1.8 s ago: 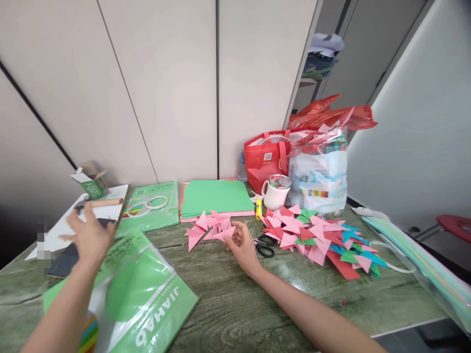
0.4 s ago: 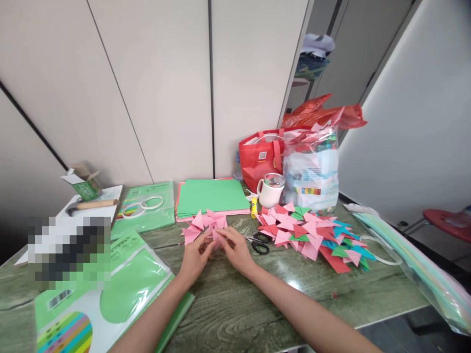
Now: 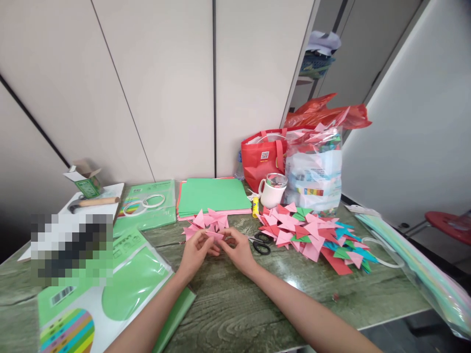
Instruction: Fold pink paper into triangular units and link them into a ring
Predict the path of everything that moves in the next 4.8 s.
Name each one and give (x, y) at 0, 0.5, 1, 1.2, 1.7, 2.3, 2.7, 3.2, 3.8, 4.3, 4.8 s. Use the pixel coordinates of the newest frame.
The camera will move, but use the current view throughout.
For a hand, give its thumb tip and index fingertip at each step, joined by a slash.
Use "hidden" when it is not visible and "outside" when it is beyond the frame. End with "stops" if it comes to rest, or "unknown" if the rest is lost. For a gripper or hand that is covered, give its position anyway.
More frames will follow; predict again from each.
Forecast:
folded pink paper triangle: hidden hidden hidden hidden hidden hidden (221, 222) (222, 229) (230, 231) (231, 233) (229, 237)
left hand: (215, 238)/(214, 236) (211, 236)/(208, 228) (207, 232)/(212, 233) (210, 237)/(209, 226) (211, 236)/(207, 222) (216, 241)/(217, 240) (207, 234)/(211, 233) (208, 234)/(211, 232) (210, 235)/(214, 229) (209, 236)/(210, 232) (209, 239)/(210, 233)
right hand: (219, 241)/(217, 235) (219, 243)/(217, 230) (220, 243)/(214, 234) (221, 241)/(216, 233) (227, 241)/(218, 235) (219, 246)/(215, 242) (221, 228)/(216, 214) (224, 234)/(222, 228) (231, 232)/(232, 232) (232, 237)/(229, 233) (231, 239)/(227, 238)

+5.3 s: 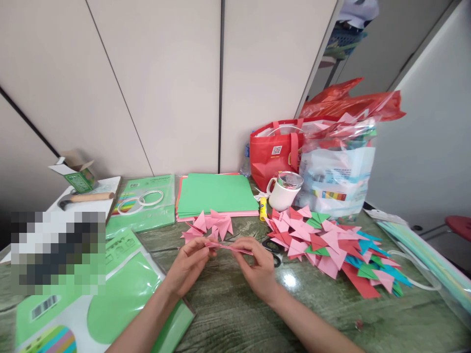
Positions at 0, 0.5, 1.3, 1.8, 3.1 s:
right hand: (238, 250)/(233, 251) (234, 252)/(232, 248) (234, 251)/(232, 247) (232, 253)/(230, 248) (228, 258)/(226, 251)

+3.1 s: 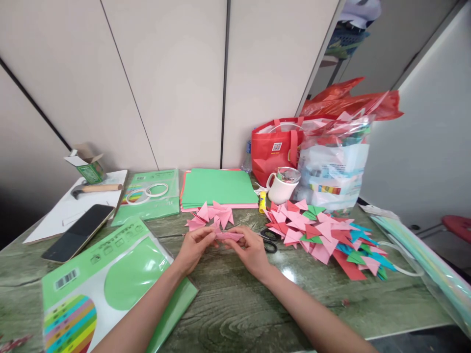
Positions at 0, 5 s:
left hand: (216, 236)/(220, 231) (224, 238)/(219, 247)

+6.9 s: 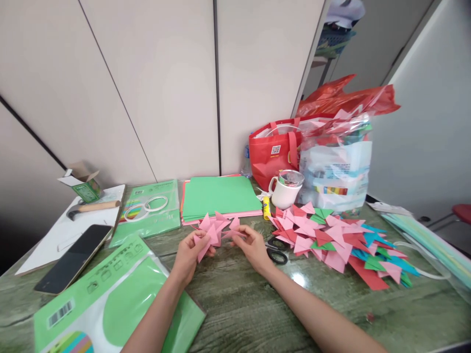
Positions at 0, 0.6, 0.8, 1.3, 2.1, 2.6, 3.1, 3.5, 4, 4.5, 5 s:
linked pink paper triangle piece: (209, 239) (209, 242) (209, 242) (211, 244) (210, 242) (210, 242) (211, 241) (212, 242) (214, 241) (213, 248) (212, 249)
folded pink paper triangle: (232, 233) (233, 235) (234, 236) (235, 237) (234, 239) (233, 241) (231, 245) (231, 245) (232, 244) stops
left hand: (211, 237)/(209, 238) (212, 237)/(213, 239) (212, 239)/(214, 240) (216, 240)/(214, 241) (217, 246)/(215, 242) (217, 247)/(215, 242) (215, 244)/(214, 242) (215, 244)/(214, 242) (217, 245)/(216, 242) (221, 248)/(223, 250) (222, 249)/(224, 248)
right hand: (233, 236)/(232, 232) (231, 239)/(233, 235) (230, 241)/(232, 231) (232, 240)/(235, 233) (233, 243)/(234, 241) (232, 246)/(231, 244) (232, 247)/(230, 247) (231, 246)/(230, 248) (232, 246)/(230, 247) (230, 244)/(233, 236) (228, 244)/(231, 237)

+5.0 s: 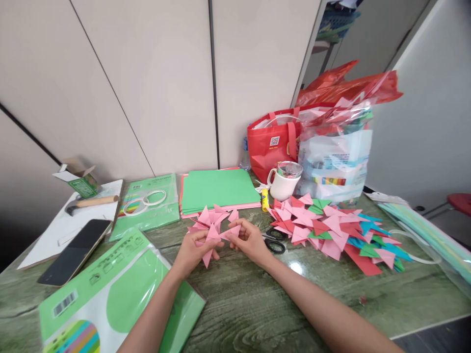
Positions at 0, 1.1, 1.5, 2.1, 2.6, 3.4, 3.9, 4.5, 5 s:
left hand: (221, 241)/(222, 240) (220, 241)/(220, 241) (222, 242)/(222, 244) (223, 243)/(222, 245) (220, 242)/(217, 227) (221, 235)/(223, 245) (229, 246)/(228, 243) (229, 246)/(229, 254) (230, 250)/(230, 253)
right hand: (227, 236)/(230, 229) (226, 235)/(232, 238) (226, 236)/(233, 239) (226, 237)/(233, 239) (229, 229)/(234, 234) (226, 236)/(229, 234) (227, 234)/(230, 235) (226, 237)/(230, 239) (225, 240)/(228, 239)

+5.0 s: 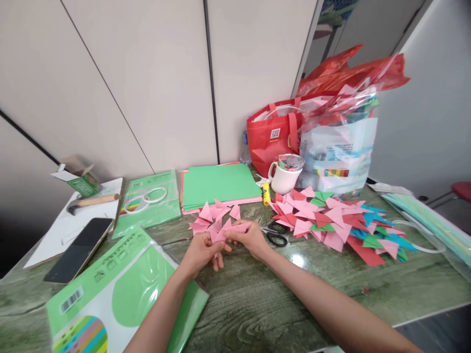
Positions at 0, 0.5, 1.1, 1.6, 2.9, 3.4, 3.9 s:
linked pink paper triangle piece: (218, 235) (213, 233) (212, 239) (215, 242) (213, 243) (211, 247) (210, 247)
folded pink paper triangle: (237, 228) (227, 223) (224, 225) (225, 225) (213, 225) stops
left hand: (231, 244)/(231, 248) (219, 232)/(220, 227) (215, 228)/(221, 233) (210, 223)/(222, 231) (214, 229)/(218, 223) (215, 230)/(219, 229) (215, 229)/(218, 228)
right hand: (226, 235)/(229, 234) (230, 226)/(233, 228) (230, 225)/(231, 232) (232, 222)/(231, 225) (235, 223)/(235, 216) (238, 217)/(236, 214) (238, 218)/(235, 217)

